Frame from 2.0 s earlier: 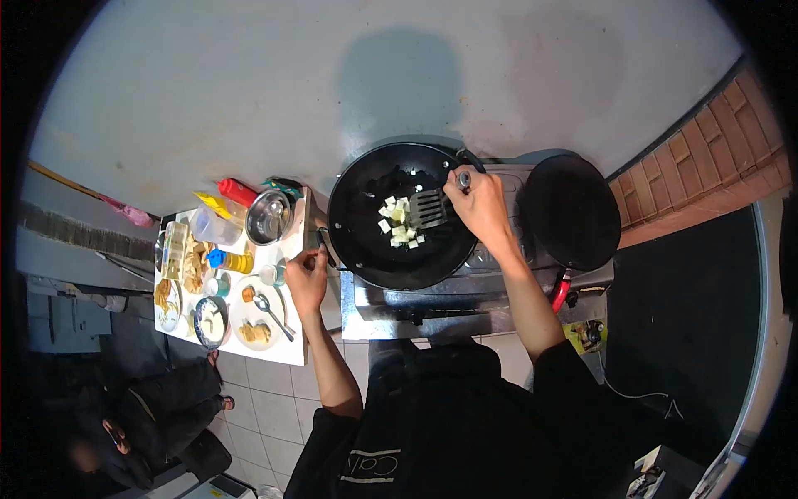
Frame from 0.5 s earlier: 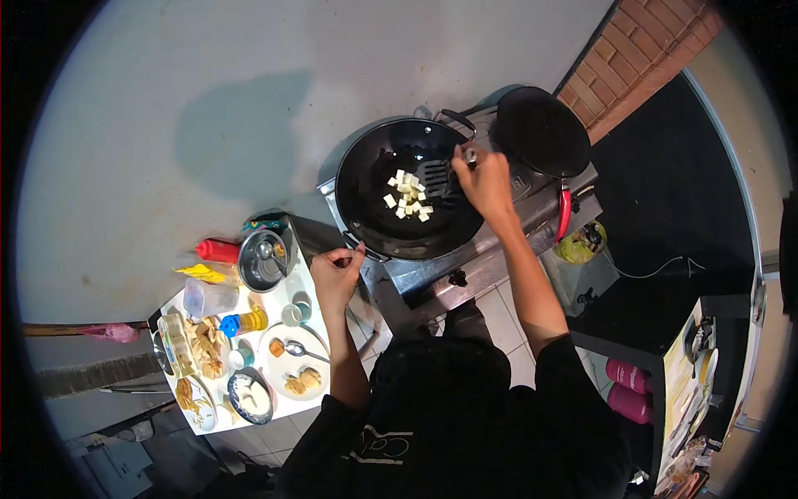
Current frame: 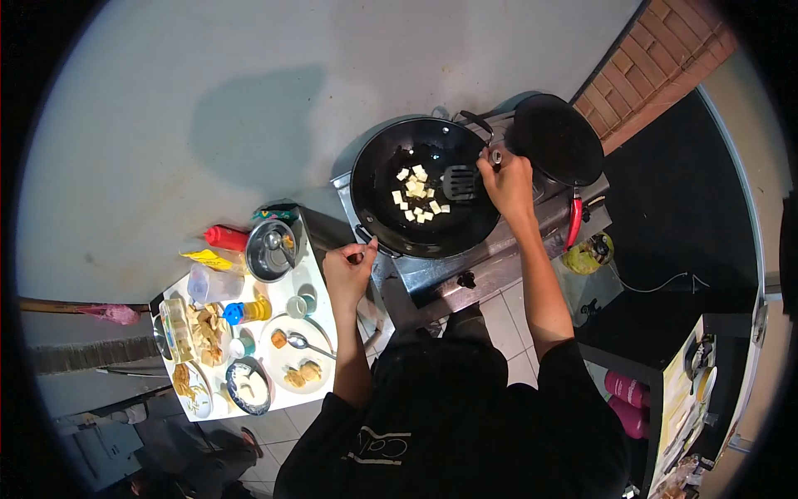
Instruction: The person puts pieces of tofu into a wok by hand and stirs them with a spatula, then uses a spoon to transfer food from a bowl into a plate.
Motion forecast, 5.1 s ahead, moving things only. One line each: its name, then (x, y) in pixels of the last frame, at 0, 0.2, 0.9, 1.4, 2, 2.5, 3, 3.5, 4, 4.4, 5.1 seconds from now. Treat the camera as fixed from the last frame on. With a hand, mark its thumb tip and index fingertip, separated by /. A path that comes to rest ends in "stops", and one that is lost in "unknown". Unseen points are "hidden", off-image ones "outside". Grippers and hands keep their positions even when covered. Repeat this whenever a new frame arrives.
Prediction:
slotted spatula: (474, 176) (457, 182) (444, 182) (439, 176) (459, 177) (453, 165) (452, 185) (454, 178) (450, 178) (439, 191) (446, 172)
pile of white tofu cubes: (418, 196) (420, 195) (428, 202) (434, 202) (427, 194) (420, 200) (424, 201) (422, 196) (425, 203) (416, 208) (428, 196)
right hand: (478, 153)/(484, 157) (471, 155)/(476, 161) (457, 157)/(462, 167) (457, 146)/(464, 160) (470, 145)/(478, 154) (465, 137)/(473, 147) (476, 151)/(482, 166) (468, 148)/(472, 157) (460, 170)/(463, 167) (462, 163)/(466, 175) (456, 145)/(462, 154)

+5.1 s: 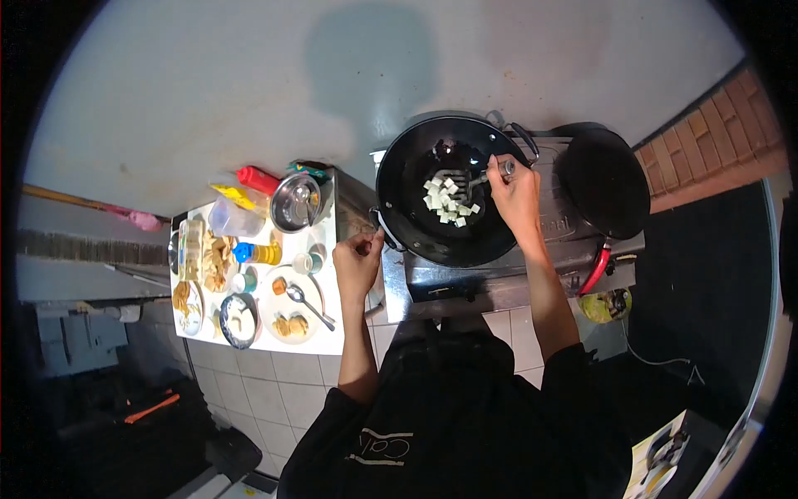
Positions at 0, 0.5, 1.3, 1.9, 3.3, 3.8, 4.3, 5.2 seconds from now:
slotted spatula: (474, 182) (487, 188) (481, 178) (509, 173) (492, 177) (483, 178) (486, 169) (497, 171)
pile of white tofu cubes: (448, 201) (469, 208) (451, 205) stops
right hand: (491, 158)/(496, 169) (503, 175)/(505, 177) (502, 165)/(502, 169) (520, 172)/(523, 166) (518, 168)/(518, 169) (491, 146)/(500, 155) (500, 140)/(508, 152) (507, 145)/(515, 155)

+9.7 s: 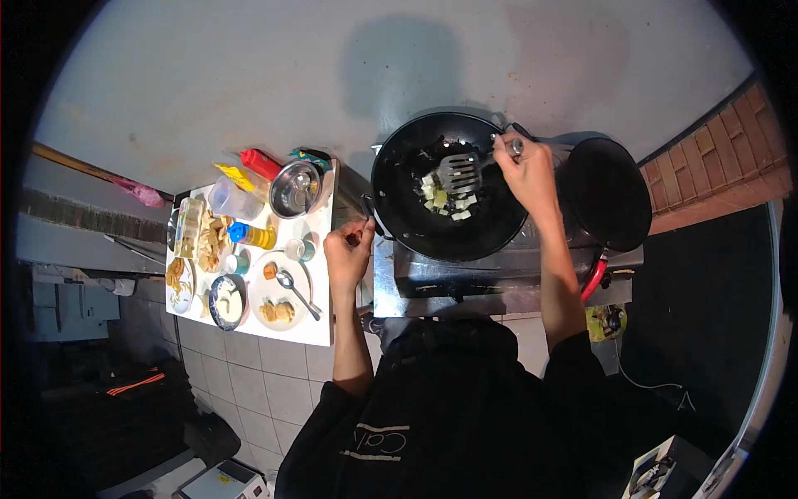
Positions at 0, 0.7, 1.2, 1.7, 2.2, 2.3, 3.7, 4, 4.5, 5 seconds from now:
slotted spatula: (479, 165) (501, 173) (504, 176) (494, 178) (506, 171) (505, 174) (474, 186) (495, 200) (489, 188) (475, 182)
pile of white tofu cubes: (445, 198) (445, 191) (446, 191) (447, 191) (443, 192) (444, 191) (427, 199) (438, 196) (432, 195) (445, 201)
right hand: (497, 137)/(506, 150) (509, 145)/(517, 157) (512, 146)/(521, 159) (505, 146)/(512, 157) (518, 153)/(523, 156) (519, 151)/(525, 159) (491, 214)/(492, 199) (520, 191)/(524, 192) (520, 169)/(518, 175) (504, 164)/(501, 175)

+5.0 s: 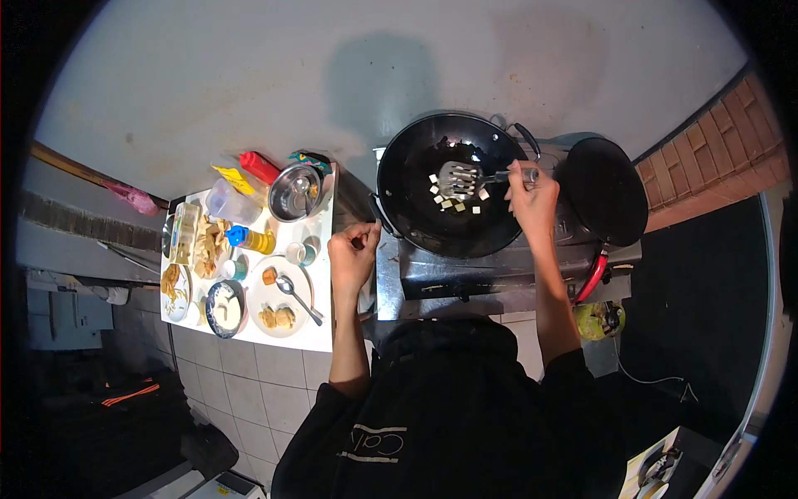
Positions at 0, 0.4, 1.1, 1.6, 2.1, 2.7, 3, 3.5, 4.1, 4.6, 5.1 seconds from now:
slotted spatula: (483, 180) (488, 178) (471, 189) (477, 183) (482, 193) (482, 188) (513, 180) (511, 169) (456, 184) (496, 188) (488, 191)
pile of white tofu cubes: (454, 198) (447, 191) (451, 176) (447, 191) (457, 190) (455, 177) (464, 190) (454, 188) (436, 193) (447, 197) (453, 192)
right hand: (511, 162)/(508, 172) (511, 156)/(509, 167) (495, 168)/(497, 181) (506, 169)/(499, 181) (515, 175)/(508, 190) (509, 166)/(503, 179) (538, 161)/(536, 171) (512, 145)/(523, 154) (464, 188)/(463, 176) (528, 168)/(522, 174) (514, 174)/(508, 181)

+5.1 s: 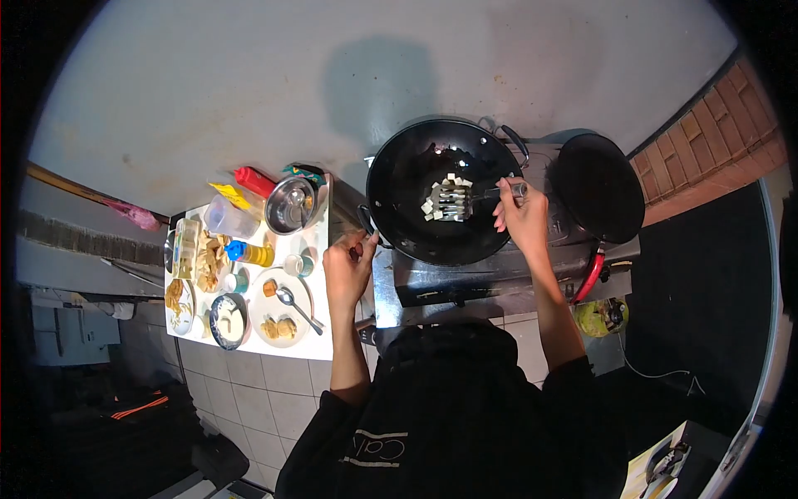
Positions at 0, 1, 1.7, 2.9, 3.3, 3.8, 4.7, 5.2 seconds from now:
slotted spatula: (475, 197) (488, 181) (475, 202) (460, 186) (494, 184) (469, 190) (492, 188) (474, 189)
pile of white tofu cubes: (440, 200) (448, 195) (451, 185) (446, 208) (450, 201) (443, 205) (448, 207) (448, 210)
right hand: (500, 178)/(495, 186) (500, 163)/(504, 169) (491, 195)/(493, 188) (485, 155)/(487, 175) (518, 160)/(518, 180) (494, 159)/(493, 174) (534, 161)/(525, 184) (511, 162)/(504, 177)

